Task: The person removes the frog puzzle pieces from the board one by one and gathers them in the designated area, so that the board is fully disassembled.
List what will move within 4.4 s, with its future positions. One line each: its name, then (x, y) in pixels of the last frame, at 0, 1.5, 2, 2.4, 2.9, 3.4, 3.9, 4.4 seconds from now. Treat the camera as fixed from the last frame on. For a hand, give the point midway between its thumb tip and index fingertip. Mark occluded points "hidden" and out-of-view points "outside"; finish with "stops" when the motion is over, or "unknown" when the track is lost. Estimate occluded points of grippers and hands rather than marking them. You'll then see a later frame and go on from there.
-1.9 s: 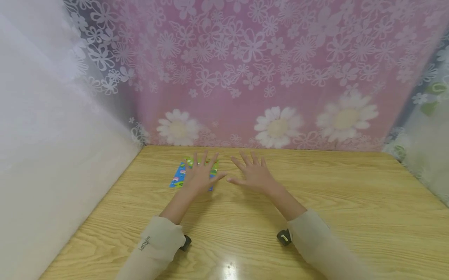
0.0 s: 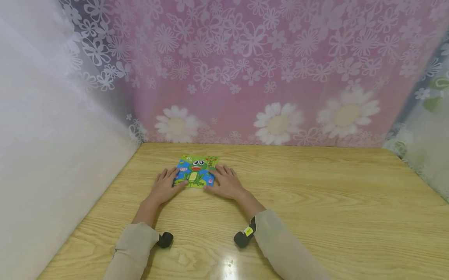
frog puzzle board: (196, 171) (203, 177) (207, 181) (210, 184) (214, 187) (219, 191) (222, 194) (223, 195)
left hand: (188, 174) (195, 184) (199, 188) (202, 190) (206, 193) (210, 198) stops
right hand: (211, 177) (222, 185) unknown

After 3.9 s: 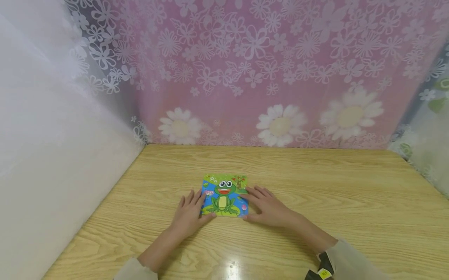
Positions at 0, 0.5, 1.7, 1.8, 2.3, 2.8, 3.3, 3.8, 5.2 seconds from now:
green and blue puzzle piece: (211, 182) (211, 182) (211, 182) (211, 182) (209, 182) (208, 182) (207, 182) (210, 181) (221, 178)
right hand: (246, 205) (244, 202) (215, 181) (216, 180) (216, 180) (217, 180) (217, 179) (218, 181) (231, 177)

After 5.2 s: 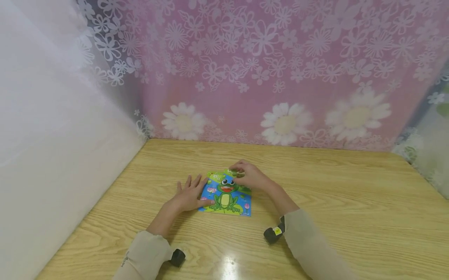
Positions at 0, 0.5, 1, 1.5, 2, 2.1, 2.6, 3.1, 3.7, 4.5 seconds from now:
green and blue puzzle piece: (229, 176) (248, 175) (260, 178) (261, 181) (261, 182) (261, 182) (261, 182) (261, 182) (262, 181) (264, 179)
right hand: (235, 174) (252, 176) (265, 176) (268, 179) (266, 180) (266, 180) (267, 180) (265, 178) (241, 179) (235, 178)

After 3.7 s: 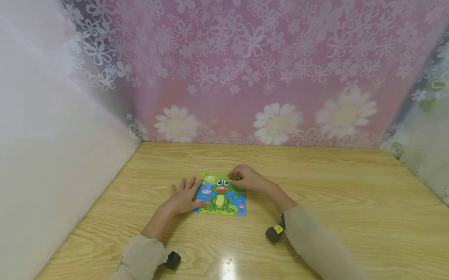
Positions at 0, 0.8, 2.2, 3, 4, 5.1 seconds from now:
frog eyes puzzle piece: (223, 182) (221, 183) (223, 182) (223, 181) (233, 177) (271, 176)
right hand: (234, 180) (229, 179) (228, 181) (228, 180) (239, 175) (277, 174)

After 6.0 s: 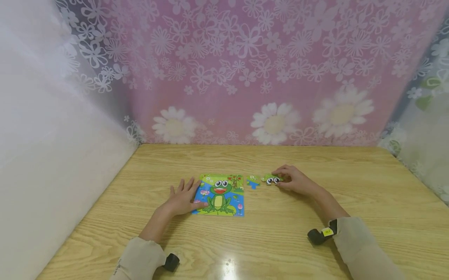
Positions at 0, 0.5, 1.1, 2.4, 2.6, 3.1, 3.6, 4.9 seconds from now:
right hand: (279, 179) (277, 180) (278, 180) (246, 178) (241, 180) (237, 181) stops

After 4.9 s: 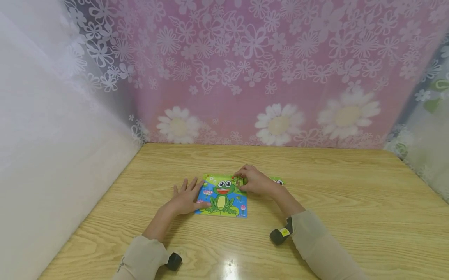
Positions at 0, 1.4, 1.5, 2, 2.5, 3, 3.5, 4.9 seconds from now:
green tree puzzle piece: (239, 182) (274, 178) (277, 178) (291, 179) (295, 182) stops
right hand: (240, 182) (279, 177) (282, 177) (295, 177) (300, 180) stops

